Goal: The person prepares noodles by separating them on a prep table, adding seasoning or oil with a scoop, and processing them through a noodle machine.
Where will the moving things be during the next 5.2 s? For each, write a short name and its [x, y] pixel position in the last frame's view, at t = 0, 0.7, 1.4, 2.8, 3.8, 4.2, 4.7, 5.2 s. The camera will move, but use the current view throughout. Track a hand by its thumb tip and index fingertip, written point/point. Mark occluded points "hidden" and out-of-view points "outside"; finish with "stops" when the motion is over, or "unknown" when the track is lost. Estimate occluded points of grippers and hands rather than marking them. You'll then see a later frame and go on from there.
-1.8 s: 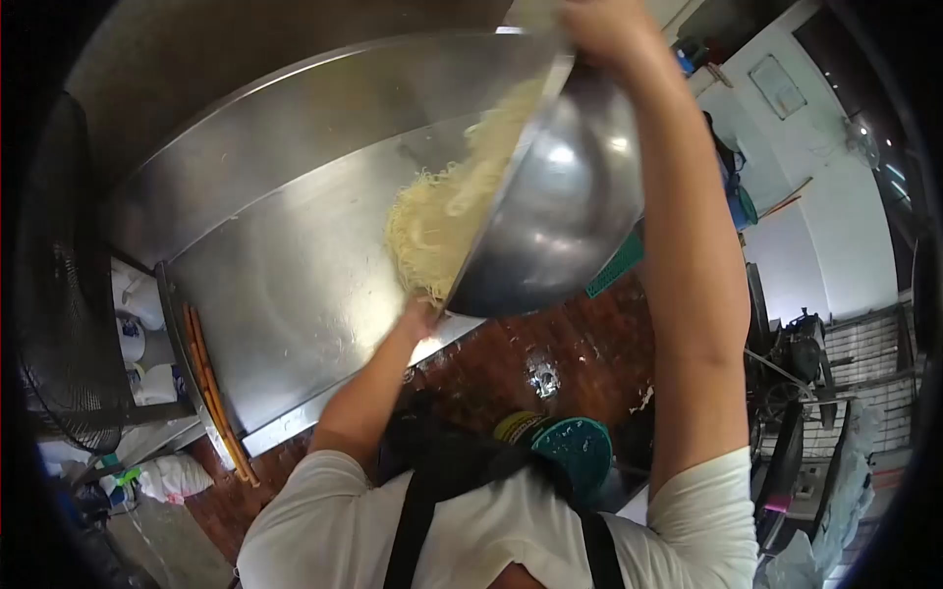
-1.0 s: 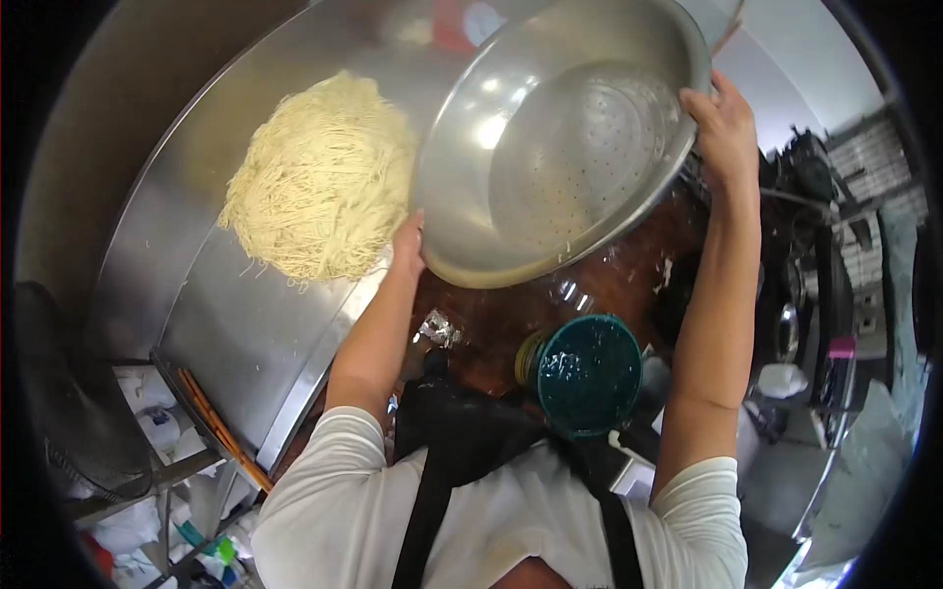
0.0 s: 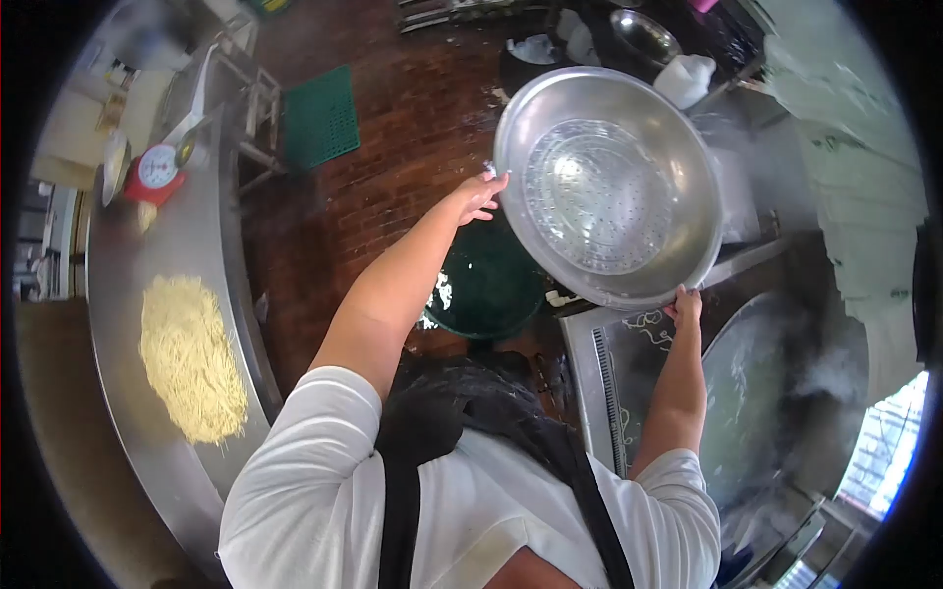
large steel colander basin: [607, 188] outside stops
pile of yellow noodles: [192, 359] [192, 359] [192, 359] [180, 351] [179, 312] [180, 311] [165, 295] [168, 312]
long wooden stick: [294, 549] [294, 549] [293, 552] [144, 310] [152, 334] [162, 275] [137, 334] [157, 276]
long wooden stick: [294, 543] [294, 543] [291, 546] [144, 263] [160, 225] [160, 237] [161, 174] [108, 253]
left hand: [508, 176]/[491, 174] [187, 423]/[196, 391] [308, 539]/[311, 555] [144, 304]/[143, 305] [165, 341]/[157, 343] [163, 267]/[157, 271] [144, 353]/[141, 349] [164, 276]/[164, 272]
right hand: [681, 282]/[688, 283] [231, 345]/[222, 324] [206, 474]/[199, 465] [147, 267]/[151, 264] [170, 199]/[170, 202] [163, 240]/[165, 239] [172, 154]/[176, 154] [122, 204]/[120, 205]

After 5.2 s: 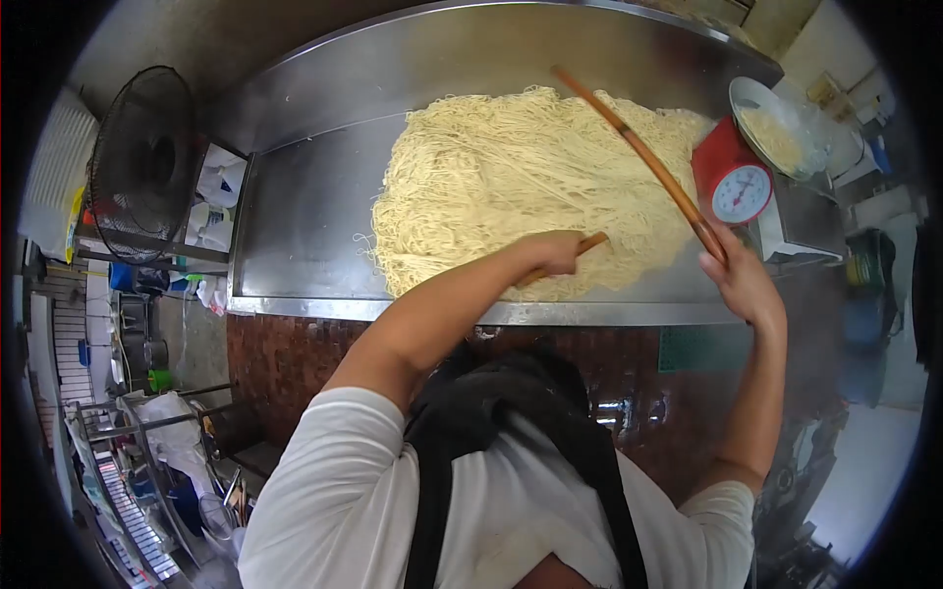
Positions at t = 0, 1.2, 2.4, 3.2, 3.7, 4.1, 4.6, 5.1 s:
pile of yellow noodles: [523, 188] [342, 199] [278, 207] [332, 190] [369, 192] [361, 175] [514, 187] [527, 179]
long wooden stick: [567, 253] [260, 265] [241, 343] [289, 246] [355, 225] [285, 247] [421, 190] [569, 191]
long wooden stick: [648, 159] [393, 164] [428, 218] [510, 215] [394, 208] [531, 208] [548, 205] [651, 201]
left hand: [560, 271]/[573, 247] [272, 286]/[276, 274] [239, 385]/[244, 367] [285, 302]/[289, 278] [374, 234]/[377, 222] [272, 304]/[277, 282] [385, 271]/[380, 239] [564, 217]/[563, 193]
right hand: [713, 268]/[718, 242] [423, 194]/[437, 177] [449, 249]/[443, 222] [546, 285]/[560, 259] [392, 226]/[391, 183] [565, 268]/[573, 240] [579, 238]/[581, 223] [651, 234]/[655, 225]

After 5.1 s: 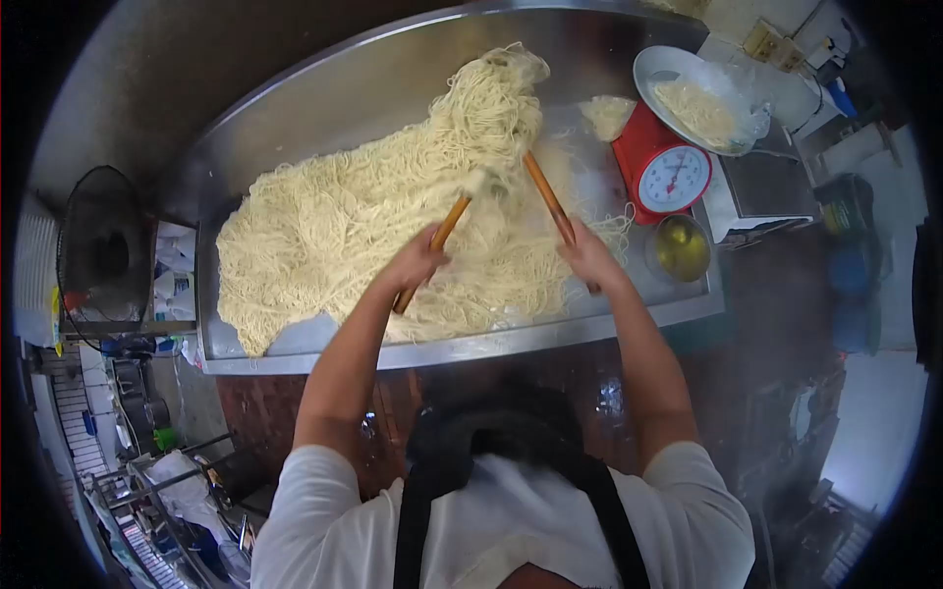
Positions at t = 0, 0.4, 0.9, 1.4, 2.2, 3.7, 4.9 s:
pile of yellow noodles: [405, 228] [405, 238] [406, 243] [375, 252] [429, 212] stops
long wooden stick: [442, 236] [465, 224] [422, 289] [506, 270] [483, 293] [478, 304] [478, 304]
long wooden stick: [557, 214] [629, 214] [512, 278] [596, 277] [629, 307] stops
small steel oil pot: [678, 247] [678, 247] [678, 247] [678, 247] [679, 249] [294, 310] [298, 222]
small metal ladle: [675, 236] [675, 236] [675, 236] [675, 236] [675, 236] [264, 326] [282, 230]
left hand: [451, 259]/[451, 230] [468, 254]/[468, 219] [410, 326]/[407, 297] [488, 319]/[494, 274] [485, 320]/[480, 274] [277, 346]/[286, 327] [277, 242]/[290, 236]
right hand: [556, 253]/[562, 241] [631, 262]/[636, 244] [527, 323]/[532, 309] [581, 321]/[589, 308] [672, 273]/[666, 280] [265, 282]/[273, 284] [306, 211]/[310, 215]

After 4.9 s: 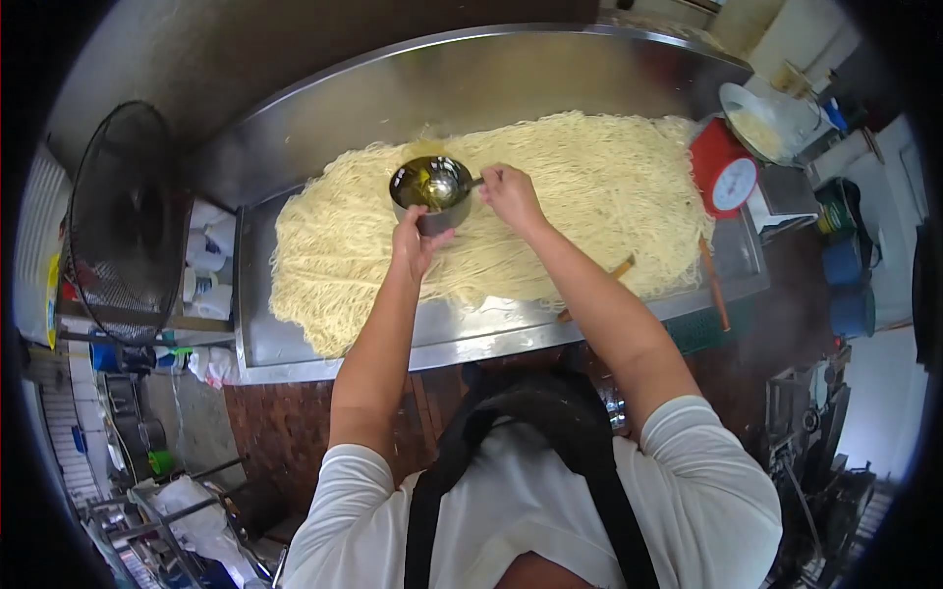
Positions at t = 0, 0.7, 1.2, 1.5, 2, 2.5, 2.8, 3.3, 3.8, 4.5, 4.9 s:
small steel oil pot: [430, 193] [679, 218] [584, 192] [425, 249] [531, 229] [295, 303] [364, 292] [512, 233] [679, 214] [742, 247] [741, 247]
small metal ladle: [442, 190] [685, 223] [595, 189] [436, 242] [539, 218] [306, 298] [373, 284] [525, 226] [680, 209] [737, 238] [737, 238]
left hand: [422, 206]/[429, 204] [673, 220]/[666, 224] [580, 201]/[578, 203] [429, 258]/[414, 264] [516, 238]/[521, 237] [306, 306]/[301, 309] [367, 303]/[347, 307] [518, 247]/[483, 240] [684, 220]/[671, 219] [696, 254]/[682, 249] [620, 310]/[597, 302]
right hand: [491, 169]/[485, 177] [732, 224]/[724, 227] [638, 188]/[631, 193] [475, 227]/[474, 238] [572, 216]/[569, 218] [321, 279]/[328, 285] [392, 275]/[396, 279] [571, 231]/[565, 227] [725, 237]/[715, 233] [736, 283]/[740, 288] [712, 298]/[712, 300]

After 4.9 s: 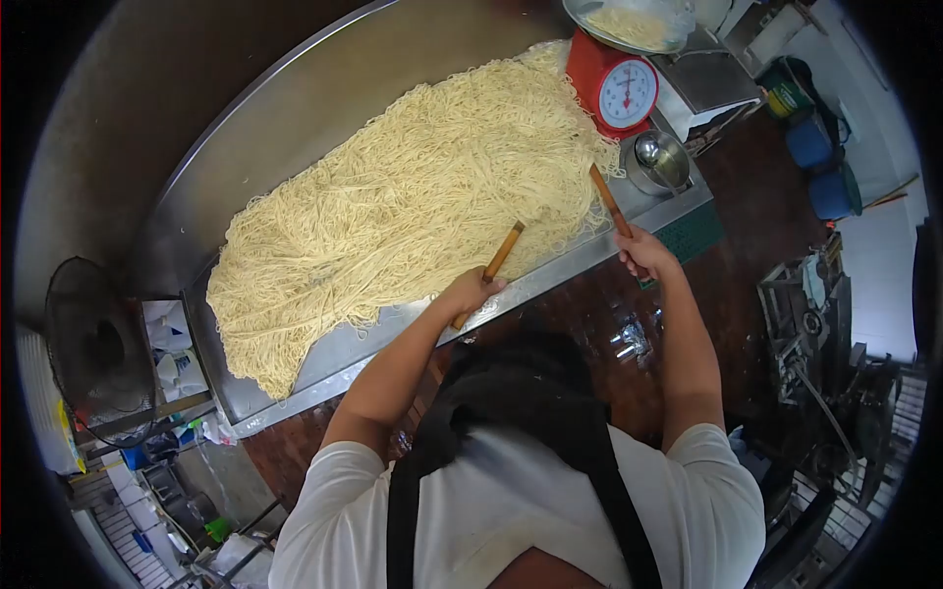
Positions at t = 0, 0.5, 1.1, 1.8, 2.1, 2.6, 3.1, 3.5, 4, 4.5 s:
pile of yellow noodles: [413, 206] [413, 206] [414, 192] [409, 198] [403, 201] [408, 197] [380, 214] [357, 231] [326, 239] [350, 226]
long wooden stick: [492, 268] [310, 226] [486, 179] [468, 217] [473, 241] [384, 298] [486, 268] [342, 301] [302, 307] [358, 289]
long wooden stick: [617, 218] [649, 156] [541, 168] [546, 171] [527, 221] [615, 241] [572, 240] [665, 239] [515, 175] [414, 236]
left hand: [499, 288]/[479, 284] [274, 313]/[267, 299] [496, 185]/[485, 183] [470, 240]/[458, 233] [483, 248]/[474, 246] [360, 360]/[354, 337] [477, 302]/[471, 285] [303, 374]/[303, 343] [294, 377]/[286, 351] [360, 311]/[351, 301]
right hand: [618, 240]/[622, 241] [710, 238]/[710, 213] [550, 188]/[555, 180] [555, 205]/[561, 200] [533, 245]/[537, 235] [654, 302]/[648, 278] [581, 281]/[585, 271] [711, 306]/[716, 280] [583, 221]/[581, 197] [422, 247]/[425, 232]

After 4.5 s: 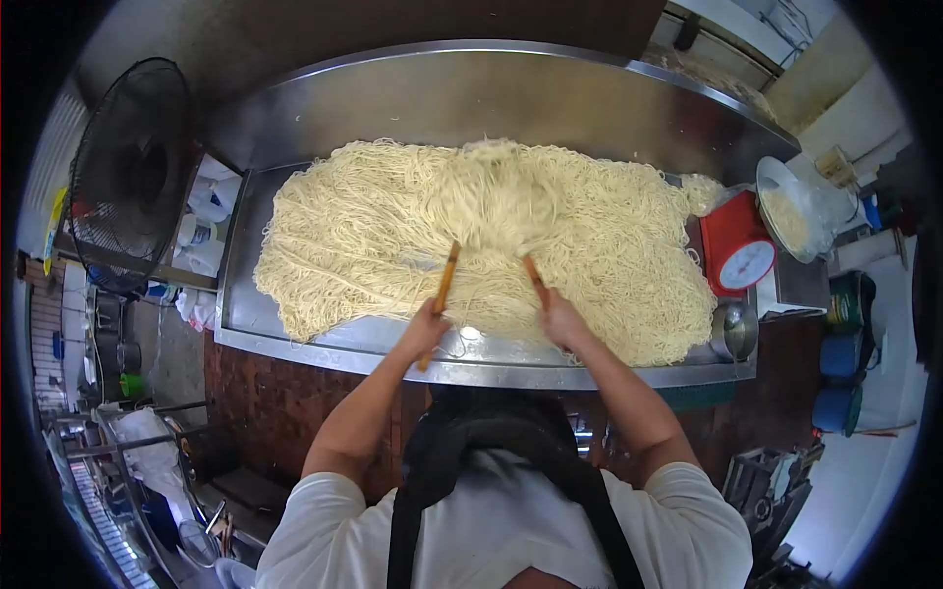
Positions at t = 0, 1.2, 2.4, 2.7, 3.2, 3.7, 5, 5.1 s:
pile of yellow noodles: [486, 239] [382, 245] [399, 282] [405, 284] [325, 310] [339, 249] [351, 238] [359, 241]
long wooden stick: [442, 292] [325, 278] [299, 384] [257, 361] [250, 319] [246, 276] [248, 292] [251, 305]
long wooden stick: [539, 287] [390, 267] [468, 357] [488, 373] [492, 389] [366, 218] [333, 261] [339, 282]
left hand: [446, 320]/[440, 304] [330, 300]/[335, 283] [301, 424]/[303, 399] [243, 430]/[241, 407] [224, 363]/[234, 332] [229, 318]/[236, 295] [249, 319]/[252, 304] [251, 333]/[255, 317]
right hand: [542, 302]/[550, 289] [387, 301]/[400, 284] [477, 404]/[485, 372] [519, 425]/[517, 406] [583, 516]/[585, 486] [393, 264]/[407, 245] [332, 294]/[342, 281] [340, 314]/[349, 299]

